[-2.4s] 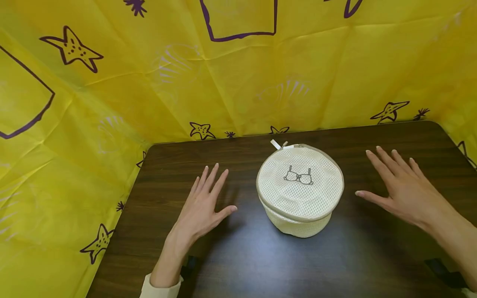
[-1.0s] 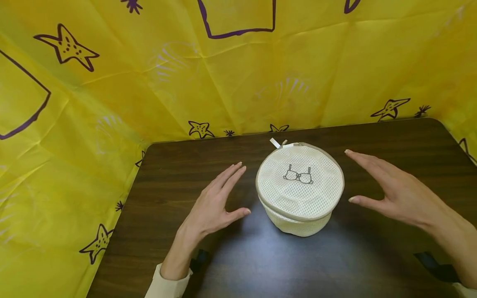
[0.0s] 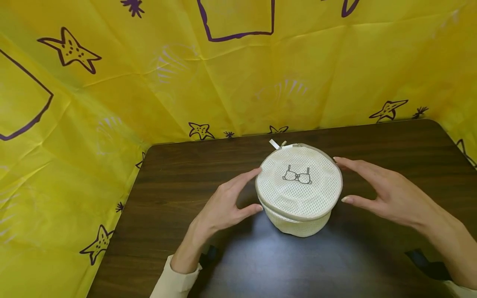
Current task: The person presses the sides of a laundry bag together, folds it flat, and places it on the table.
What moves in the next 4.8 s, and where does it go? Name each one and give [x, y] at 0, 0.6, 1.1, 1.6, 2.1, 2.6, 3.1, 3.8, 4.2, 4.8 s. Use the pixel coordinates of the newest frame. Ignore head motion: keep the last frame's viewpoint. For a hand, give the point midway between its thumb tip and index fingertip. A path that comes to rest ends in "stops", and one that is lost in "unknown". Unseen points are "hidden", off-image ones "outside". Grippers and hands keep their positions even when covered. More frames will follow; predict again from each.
right hand: [339, 184] [333, 184] [333, 187] [332, 188] [331, 187] [329, 189] stops

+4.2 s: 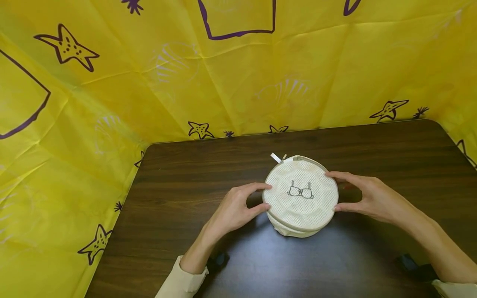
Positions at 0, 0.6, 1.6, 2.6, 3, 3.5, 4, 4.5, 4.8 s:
left hand: [269, 198] [270, 200] [270, 202] [272, 202] [276, 200] [285, 202] [286, 202] [289, 207] [291, 207]
right hand: [329, 193] [328, 192] [326, 192] [323, 195] [319, 197] [313, 199] [308, 204] [305, 211] [305, 210]

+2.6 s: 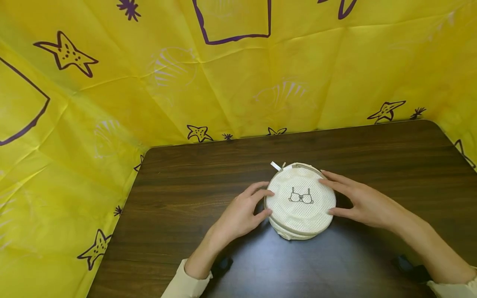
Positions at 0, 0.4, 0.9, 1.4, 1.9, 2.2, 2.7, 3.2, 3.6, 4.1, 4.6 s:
left hand: [271, 204] [274, 202] [284, 204] [285, 204] [288, 209] stops
right hand: [321, 197] [318, 198] [312, 201] [306, 206] [304, 213] [304, 212] stops

